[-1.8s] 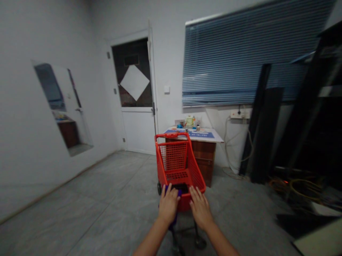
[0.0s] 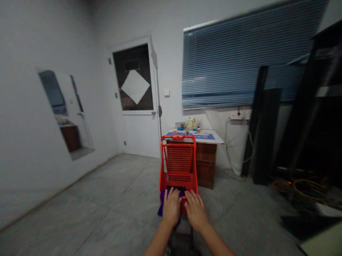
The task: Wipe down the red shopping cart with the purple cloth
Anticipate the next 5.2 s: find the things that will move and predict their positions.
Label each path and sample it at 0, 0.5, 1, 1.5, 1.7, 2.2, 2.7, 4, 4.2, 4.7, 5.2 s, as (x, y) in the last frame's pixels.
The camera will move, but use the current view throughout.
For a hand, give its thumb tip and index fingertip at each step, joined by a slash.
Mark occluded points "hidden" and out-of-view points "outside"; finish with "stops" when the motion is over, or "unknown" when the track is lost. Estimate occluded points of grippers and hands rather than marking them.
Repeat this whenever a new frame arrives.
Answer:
purple cloth: (165, 204) (166, 204) (166, 204) (166, 209) (164, 208) (172, 209) (173, 208) (175, 215) (172, 216) (176, 215) (180, 216)

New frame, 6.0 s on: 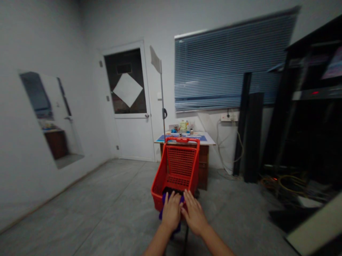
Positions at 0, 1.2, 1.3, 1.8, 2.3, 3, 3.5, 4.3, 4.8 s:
red shopping cart: (177, 175) (177, 174) (177, 174) (180, 175) (182, 176) (181, 175) (186, 177) (195, 181) (196, 181)
purple cloth: (170, 212) (171, 217) (171, 217) (163, 217) (163, 219) (168, 216) (160, 217) (162, 216) (164, 214)
left hand: (179, 202)/(181, 195) (177, 203)/(180, 197) (177, 204)/(179, 197) (170, 201)/(172, 196) (167, 199)/(170, 192) (171, 201)/(173, 195) (166, 199)/(169, 193) (164, 199)/(165, 190) (167, 198)/(170, 189)
right hand: (182, 207)/(183, 193) (186, 199)/(184, 191) (186, 200)/(183, 192) (180, 200)/(179, 189) (180, 202)/(178, 190) (183, 195)/(181, 187) (179, 196)/(178, 188) (179, 198)/(178, 186) (180, 200)/(180, 186)

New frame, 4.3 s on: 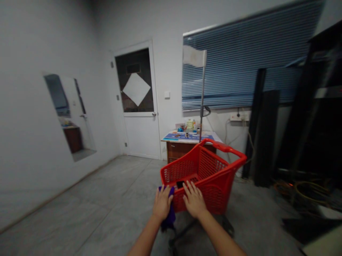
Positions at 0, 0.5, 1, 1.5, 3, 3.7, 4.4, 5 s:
red shopping cart: (202, 181) (202, 181) (202, 178) (204, 180) (207, 180) (213, 184) stops
purple cloth: (168, 212) (170, 211) (173, 208) (175, 210) (178, 211) (179, 213) (179, 208) (180, 207)
left hand: (170, 196)/(172, 187) (173, 195)/(176, 187) (178, 193)/(180, 186) (178, 192)/(180, 185) (181, 192)/(182, 185) (185, 189)/(186, 186) (189, 190)/(189, 186) (189, 191)/(189, 186)
right hand: (185, 196)/(184, 184) (186, 197)/(186, 185) (187, 197)/(188, 184) (187, 197)/(187, 185) (191, 195)/(189, 184) (194, 194)/(195, 183) stops

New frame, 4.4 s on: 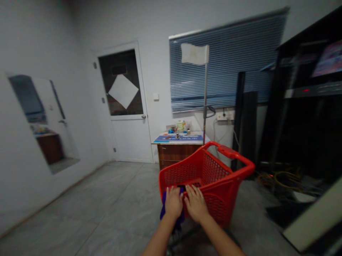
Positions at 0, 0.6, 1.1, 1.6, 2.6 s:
right hand: (186, 197)/(186, 186) (186, 197)/(186, 187) (185, 197)/(186, 187) (195, 195)/(195, 184) (195, 195)/(195, 184)

